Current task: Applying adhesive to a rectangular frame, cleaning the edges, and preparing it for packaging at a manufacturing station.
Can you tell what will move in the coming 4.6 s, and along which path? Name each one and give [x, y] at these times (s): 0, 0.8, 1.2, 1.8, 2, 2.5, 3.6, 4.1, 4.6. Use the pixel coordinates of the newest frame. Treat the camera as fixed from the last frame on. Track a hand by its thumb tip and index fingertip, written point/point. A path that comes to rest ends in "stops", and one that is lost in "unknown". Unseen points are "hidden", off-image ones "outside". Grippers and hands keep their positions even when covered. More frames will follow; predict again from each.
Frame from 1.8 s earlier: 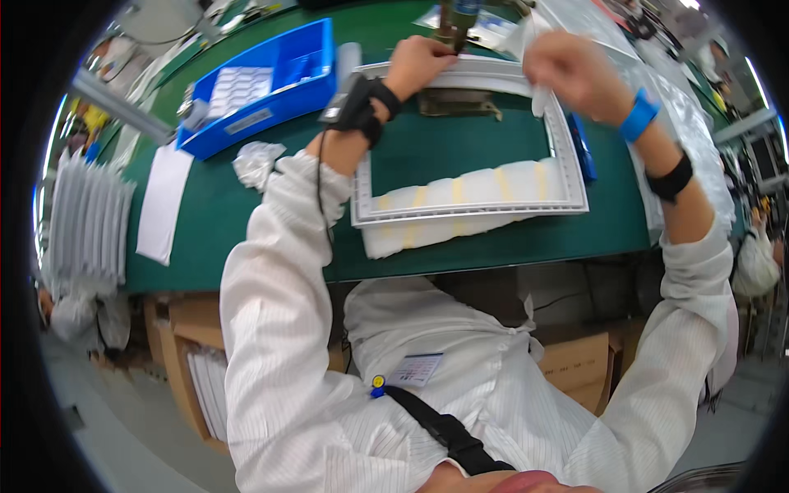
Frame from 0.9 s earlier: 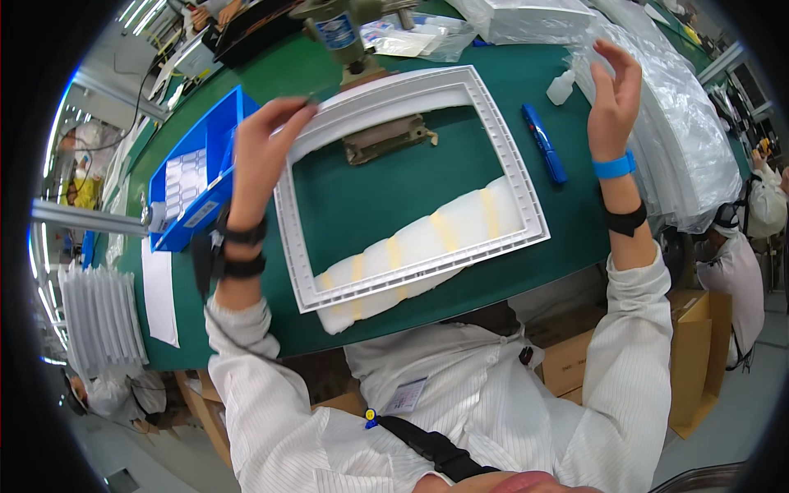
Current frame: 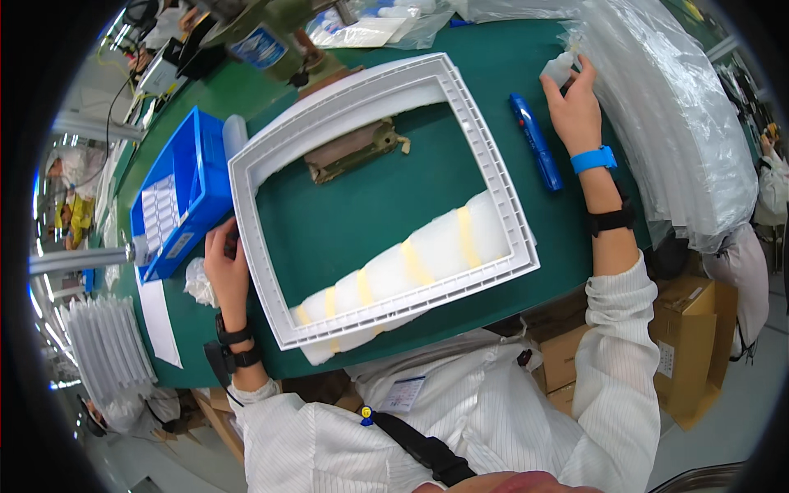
white rectangular plastic frame: [380, 203] [356, 232] [347, 250] [342, 267] [340, 269] [335, 278] [321, 297] [315, 305] [298, 301]
small translucent glue bottle: [558, 69] [494, 333] [494, 337] [475, 343] [466, 351] [445, 361] [443, 362] [447, 356] [470, 340]
left hand: [243, 236]/[236, 220] [241, 215]/[247, 196] [240, 217]/[249, 197] [239, 218]/[249, 199] [239, 218]/[249, 199] [239, 219]/[249, 200] [240, 220]/[251, 201] [241, 221]/[250, 201] [224, 226]/[230, 208]
right hand: [546, 77]/[580, 58] [516, 334]/[535, 286] [526, 338]/[526, 292] [512, 347]/[519, 293] [501, 350]/[509, 300] [492, 358]/[480, 317] [489, 361]/[481, 319] [489, 354]/[491, 309] [511, 340]/[511, 288]

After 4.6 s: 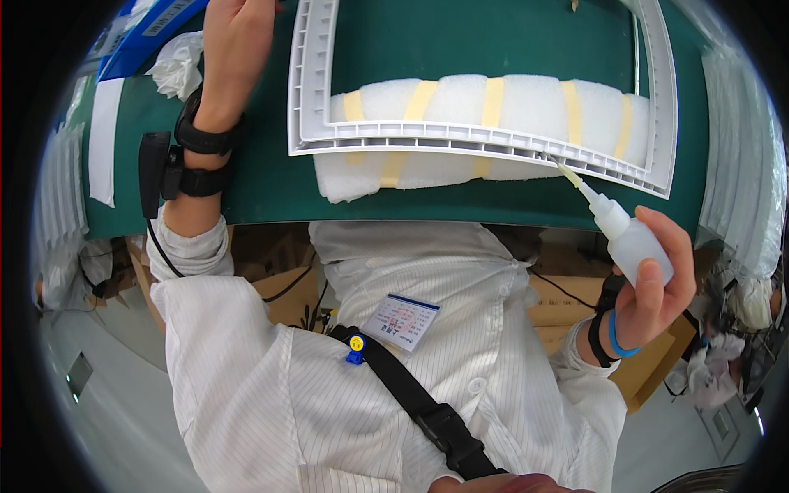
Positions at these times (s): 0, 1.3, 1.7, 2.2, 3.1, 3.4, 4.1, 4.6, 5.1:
small translucent glue bottle: [635, 244] [535, 211] [513, 198] [508, 207] [521, 238] [512, 241] [531, 243] [520, 231] [547, 252]
crumpled white tissue: [176, 65] [464, 161] [435, 152] [410, 150] [470, 229] [450, 212] [496, 186] [470, 176] [513, 199]
left hand: outside [360, 148]/[398, 89] [420, 137]/[438, 94] [388, 162]/[399, 136] [433, 222]/[440, 175] [417, 206]/[418, 180] [426, 175]/[490, 163] [410, 159]/[456, 172] [472, 160]/[509, 206]
right hand: [649, 264]/[648, 208] [537, 238]/[540, 164] [520, 225]/[533, 162] [504, 239]/[526, 175] [546, 271]/[516, 191] [532, 275]/[513, 197] [556, 279]/[524, 202] [536, 259]/[519, 191] [567, 283]/[549, 208]

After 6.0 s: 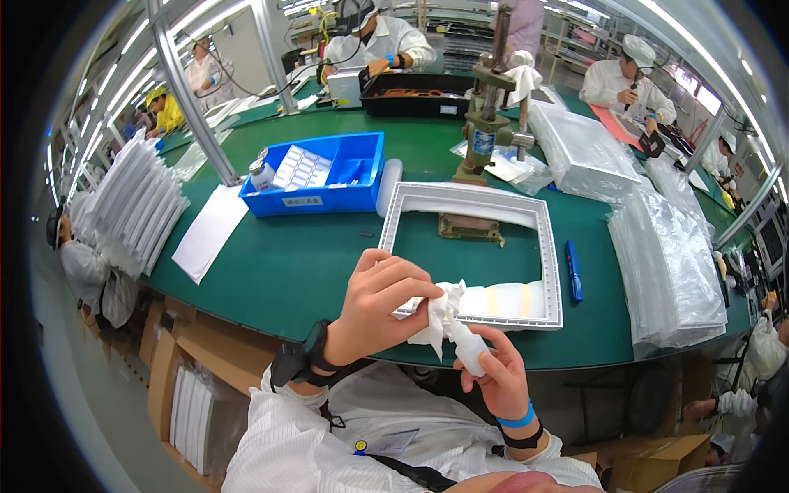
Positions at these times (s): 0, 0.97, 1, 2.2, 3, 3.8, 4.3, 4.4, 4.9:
small translucent glue bottle: [470, 350] [492, 363] [491, 364] [512, 371] [503, 374] [505, 370] [489, 372] [490, 373] [512, 383]
crumpled white tissue: [440, 316] [453, 349] [452, 350] [493, 338] [482, 343] [482, 344] [404, 314] [398, 308] [425, 298]
left hand: [426, 298]/[432, 295] [455, 319]/[455, 314] [453, 318]/[453, 314] [491, 315]/[498, 297] [485, 327]/[456, 298] [468, 320]/[467, 308] [441, 316]/[457, 309] [441, 315]/[457, 310] [449, 293]/[465, 281]
right hand: [484, 356]/[469, 329] [490, 373]/[482, 352] [491, 372]/[482, 352] [520, 384]/[496, 357] [522, 374]/[480, 373] [515, 378]/[487, 365] [486, 382]/[481, 360] [487, 382]/[482, 361] [513, 397]/[500, 378]

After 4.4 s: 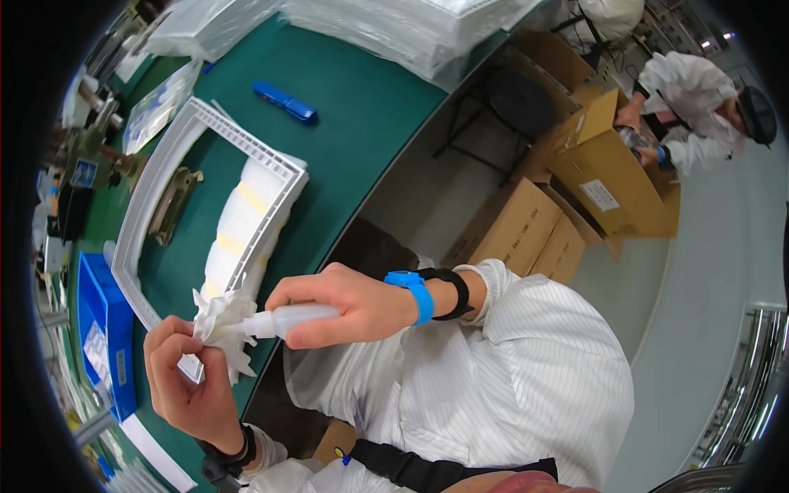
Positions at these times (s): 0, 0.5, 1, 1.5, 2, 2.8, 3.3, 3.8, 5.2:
white rectangular plastic frame: [207, 228] [207, 228] [207, 228] [207, 228] [207, 228] [207, 228] [207, 228] [207, 228] [248, 261]
small translucent glue bottle: [293, 322] [324, 299] [330, 296] [331, 297] [353, 250] [364, 172] [347, 214] [323, 239] [397, 184]
crumpled white tissue: [224, 328] [194, 322] [252, 317] [280, 319] [177, 359] [154, 382] stops
left hand: [204, 346]/[192, 342] [177, 335]/[158, 328] [203, 314]/[193, 305] [235, 332]/[222, 300] [162, 368]/[120, 341] [143, 382]/[127, 371] [139, 328]/[125, 318] [125, 326]/[121, 313] [131, 278]/[132, 264]
right hand: [297, 340]/[278, 318] [339, 313]/[313, 304] [348, 297]/[315, 300] [341, 302]/[302, 285] [377, 234]/[331, 257] [380, 165]/[340, 162] [351, 217]/[330, 186] [317, 253]/[321, 209] [423, 183]/[388, 161]

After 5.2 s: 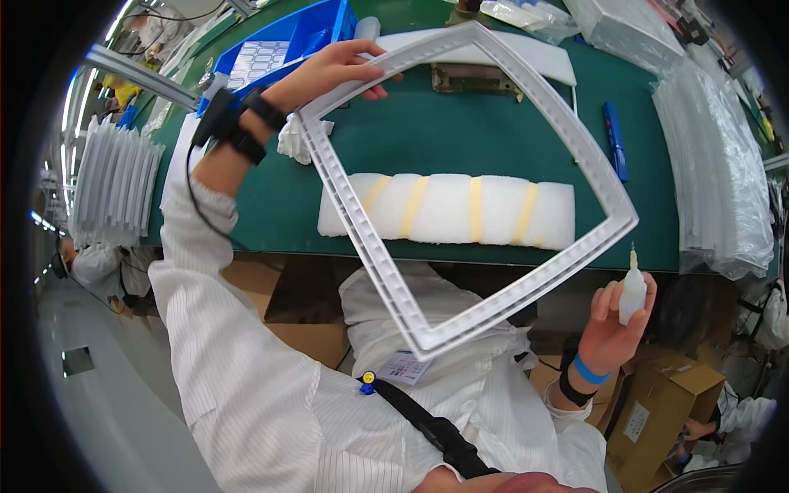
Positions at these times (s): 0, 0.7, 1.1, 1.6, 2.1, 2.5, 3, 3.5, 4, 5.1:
white rectangular plastic frame: [469, 182] [469, 159] [463, 177] [467, 188] [465, 191] [465, 167] [398, 168] [429, 150] [448, 143] [437, 161]
small translucent glue bottle: [632, 295] [578, 299] [557, 306] [573, 315] [569, 315] [566, 301] [588, 307] [581, 321] [564, 306] [548, 278]
left hand: [382, 66]/[390, 60] [434, 36]/[432, 17] [344, 70]/[350, 61] [362, 84]/[367, 76] [371, 88]/[366, 81] [371, 106]/[356, 95] [327, 84]/[329, 73] [452, 58]/[466, 44] [472, 44]/[474, 35] [330, 94]/[339, 87]
right hand: [650, 319]/[637, 273] [590, 317]/[583, 276] [561, 316]/[565, 283] [559, 321]/[584, 289] [554, 327]/[580, 291] [568, 317]/[572, 282] [591, 328]/[594, 285] [583, 343]/[589, 296] [568, 326]/[573, 281] [534, 285]/[558, 252]

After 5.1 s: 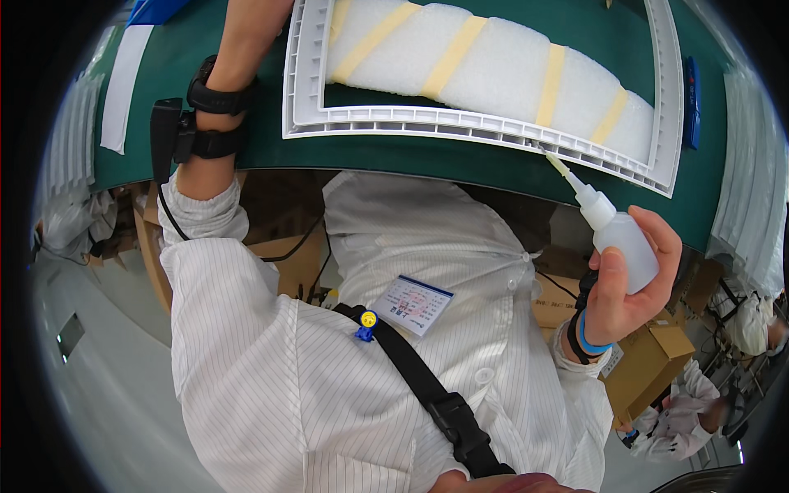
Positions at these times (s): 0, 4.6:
small translucent glue bottle: [621, 245] [613, 277]
right hand: [606, 251]/[635, 214] [598, 288]/[629, 246]

